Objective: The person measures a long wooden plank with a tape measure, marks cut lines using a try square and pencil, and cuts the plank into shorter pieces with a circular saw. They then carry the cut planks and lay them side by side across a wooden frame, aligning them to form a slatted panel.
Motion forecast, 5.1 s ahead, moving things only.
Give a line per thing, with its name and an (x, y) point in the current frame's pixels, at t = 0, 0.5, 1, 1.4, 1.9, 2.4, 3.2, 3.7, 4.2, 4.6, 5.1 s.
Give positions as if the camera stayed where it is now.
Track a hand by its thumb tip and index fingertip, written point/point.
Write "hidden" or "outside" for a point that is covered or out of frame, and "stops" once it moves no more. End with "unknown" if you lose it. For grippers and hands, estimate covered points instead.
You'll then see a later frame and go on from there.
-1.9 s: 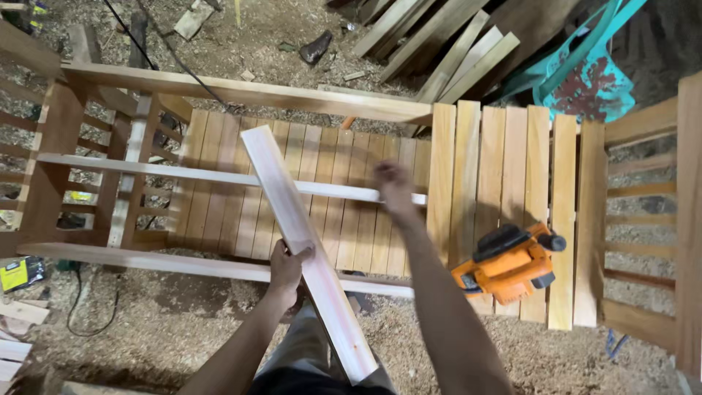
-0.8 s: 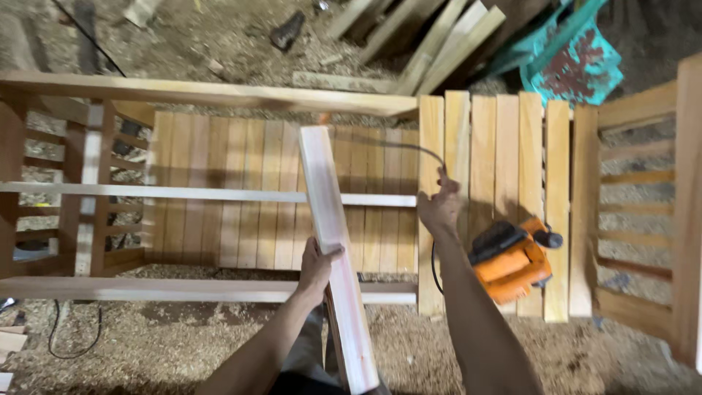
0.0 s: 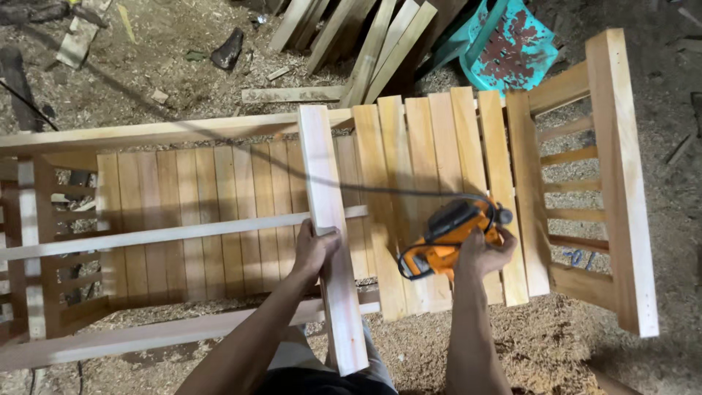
orange electric planer with cord: (455, 239) (480, 139) stops
white-pink wooden slat: (332, 239) (332, 227) (330, 222) (339, 217) (354, 205) (333, 216) (344, 205) (343, 201) (343, 201) (343, 201) (355, 200)
salmon-brown wooden slat: hidden hidden hidden (313, 227) (317, 224) (310, 223) (288, 221) (289, 220) (289, 213) (303, 205) (298, 205)
golden-yellow wooden slat: hidden hidden hidden hidden hidden hidden hidden (257, 220) (237, 221) (249, 213) (265, 215)
left hand: (337, 233)/(325, 222) (332, 222)/(322, 213) (334, 210)/(312, 198) (317, 209)/(305, 202) (318, 223)/(291, 203) (324, 241)/(282, 218) (287, 231)/(272, 209) (274, 225)/(282, 225) (259, 235)/(252, 214) (279, 242)/(248, 210) (312, 255)/(257, 219)
right hand: (479, 225)/(494, 226) (507, 101)/(524, 101) (335, 247)/(351, 219) (331, 250)/(358, 224) (348, 238)/(375, 215) (333, 251)/(357, 226) (342, 240)/(360, 223) (280, 247)/(308, 218) (284, 246)/(304, 220) (315, 237)/(325, 217) (353, 247)/(364, 220)

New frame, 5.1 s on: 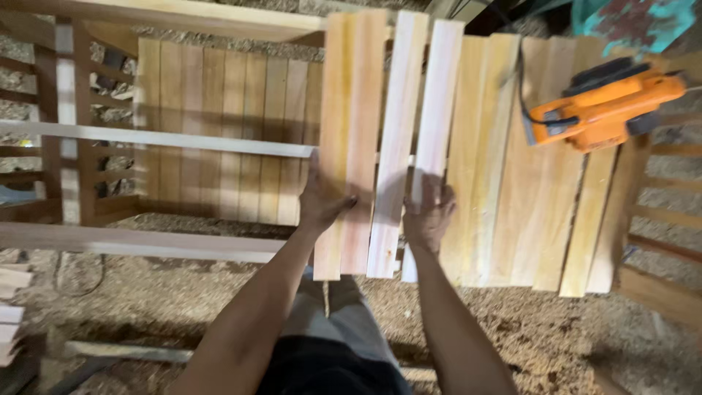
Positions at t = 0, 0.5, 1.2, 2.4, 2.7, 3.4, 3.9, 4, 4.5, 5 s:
white-pink wooden slat: (432, 151) (432, 156) (395, 167) stops
salmon-brown wooden slat: (362, 143) (363, 144) (352, 159) stops
golden-yellow wooden slat: (333, 146) (333, 148) (310, 152) stops
left hand: (364, 202)/(312, 149) (358, 190)/(311, 141) (193, 210)/(197, 195) outside outside outside outside outside outside outside/(3, 332)
right hand: (406, 202)/(425, 175) (405, 197)/(424, 171) (213, 209)/(209, 193) outside outside outside outside outside outside outside

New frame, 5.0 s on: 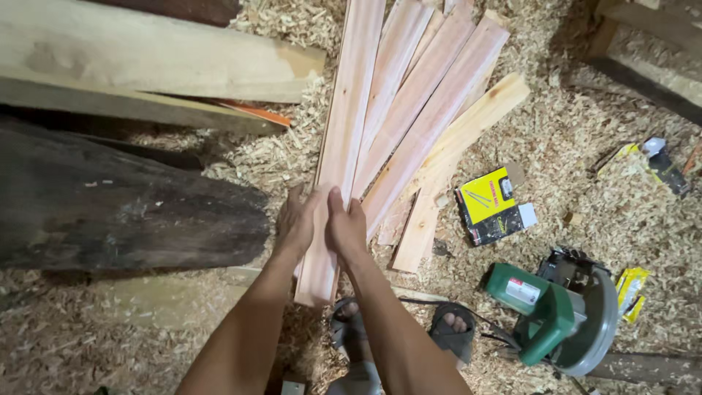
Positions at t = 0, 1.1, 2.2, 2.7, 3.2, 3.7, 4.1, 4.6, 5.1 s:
pale pink wooden slat: hidden (422, 180) hidden hidden hidden hidden outside outside outside
left hand: (320, 191)/(303, 184) (360, 225)/(335, 189) unknown
right hand: (333, 181)/(331, 188) (394, 210)/(399, 206) unknown

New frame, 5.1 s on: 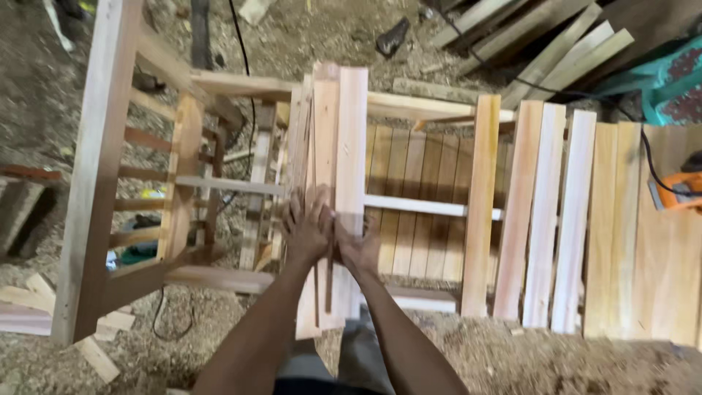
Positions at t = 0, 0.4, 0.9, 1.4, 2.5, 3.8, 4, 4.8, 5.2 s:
golden-yellow wooden slat: (482, 206) (482, 206) (481, 191) (498, 200) stops
pale pink wooden slat: (350, 193) (416, 197) (420, 194) (426, 193) (472, 196) stops
salmon-pink wooden slat: (325, 197) (328, 198) (363, 205) (386, 204) (427, 199) (437, 199) stops
cream wooden slat: hidden hidden (335, 195) (335, 195) (338, 212) (408, 186) stops
pink-streaked wooden slat: hidden hidden (320, 177) (320, 177) (323, 178) (331, 169) (331, 169) (342, 178) (356, 179)
tan knotted wooden slat: hidden hidden hidden hidden hidden hidden hidden (307, 180) (290, 174)
pale cream wooden slat: hidden hidden hidden hidden hidden hidden hidden (295, 186) (278, 185)
left hand: (336, 212)/(322, 187) (345, 220)/(323, 185) (363, 223)/(371, 199) (400, 228)/(380, 192) (306, 211)/(281, 207) (399, 229)/(386, 195) (402, 220)/(380, 181) (319, 209)/(291, 202) (292, 192)/(302, 193)
right hand: (341, 232)/(359, 218) (394, 231)/(429, 215) (465, 235)/(481, 216) (409, 247)/(438, 221) (316, 247)/(347, 230) (416, 228)/(425, 208) (397, 239)/(413, 218) (325, 228)/(357, 219) (317, 226)/(341, 205)

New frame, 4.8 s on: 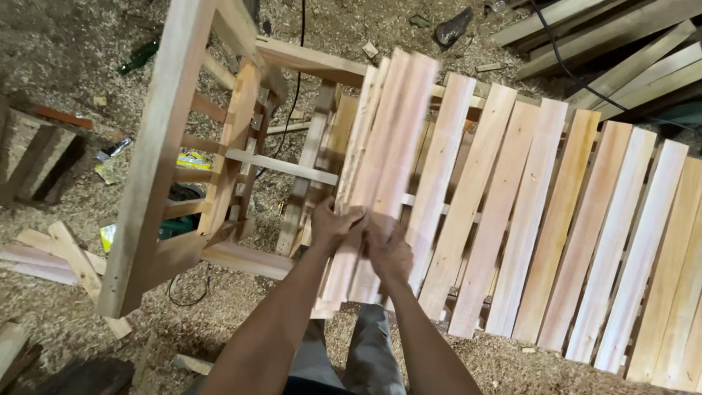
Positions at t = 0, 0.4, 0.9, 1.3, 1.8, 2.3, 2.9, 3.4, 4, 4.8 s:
salmon-pink wooden slat: (495, 219) (495, 219) (495, 219) (495, 219) (495, 219) (504, 223) (527, 229) (516, 228) (517, 215) (528, 222)
cream wooden slat: (466, 202) (466, 202) (466, 202) (466, 202) (466, 203) (483, 209) (502, 217) (496, 213) (494, 209) (505, 214)
white-pink wooden slat: (437, 189) (437, 189) (437, 189) (437, 189) (436, 190) (439, 194) (439, 194) (439, 194) (453, 196) (481, 206)
pink-streaked wooden slat: (394, 179) (411, 183) (417, 181) (417, 186) (406, 183) (406, 183) (406, 183) (406, 183) (423, 180) (456, 199)
pink wooden slat: (366, 176) (355, 176) (395, 180) (386, 182) (377, 178) (377, 178) (377, 178) (388, 173) (403, 176) (433, 200)
tan knotted wooden slat: (356, 176) (340, 167) (343, 185) (347, 185) (352, 176) (366, 176) (366, 176) (380, 176) (392, 186) (392, 186)
pale cream wooden slat: (346, 181) (328, 178) (293, 171) (319, 175) (325, 167) (338, 171) (358, 172) (370, 178) stops
left hand: (365, 208)/(334, 196) (340, 187)/(347, 188) (306, 186)/(281, 166) (326, 208)/(305, 165) (337, 195)/(317, 148) (350, 198)/(330, 151) (372, 213)/(344, 171) (390, 301)/(394, 240) (419, 318)/(447, 264) (458, 292)/(451, 251)
right hand: (368, 229)/(400, 224) (362, 227)/(390, 208) (359, 232)/(397, 221) (349, 238)/(393, 207) (404, 255)/(428, 240) (429, 262)/(449, 247) (449, 272)/(468, 253) (446, 319)/(435, 277) (473, 319)/(470, 280) (472, 305)/(483, 259)

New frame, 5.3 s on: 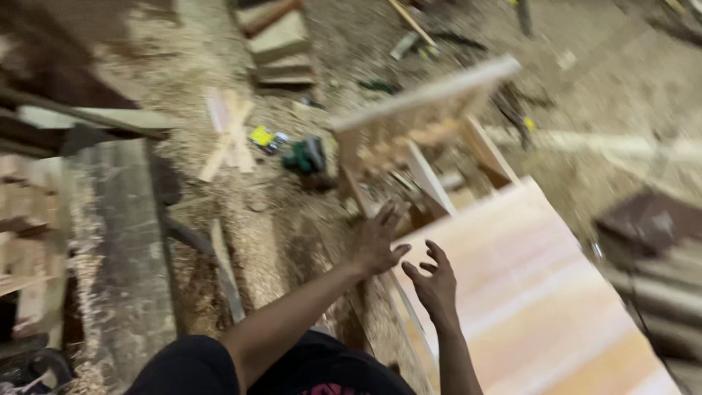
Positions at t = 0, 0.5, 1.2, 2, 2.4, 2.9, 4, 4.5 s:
yellowish slat with dark knot: (226, 140) (226, 140) (226, 140) (226, 140) (240, 145) (215, 143) (228, 144) (232, 138)
left hand: (405, 250)/(398, 209) (290, 166)/(275, 139) (207, 113)/(182, 95) (223, 158)/(212, 153) (226, 178)/(216, 167) (230, 161)/(222, 158) (230, 149)/(235, 156) (234, 156)/(227, 161)
right hand: (404, 265)/(429, 242) (287, 178)/(299, 159) (230, 107)/(235, 107) (235, 144)/(240, 145) (236, 163)/(250, 151) (242, 156)/(249, 154) (241, 159)/(251, 154) (249, 154)/(253, 149)

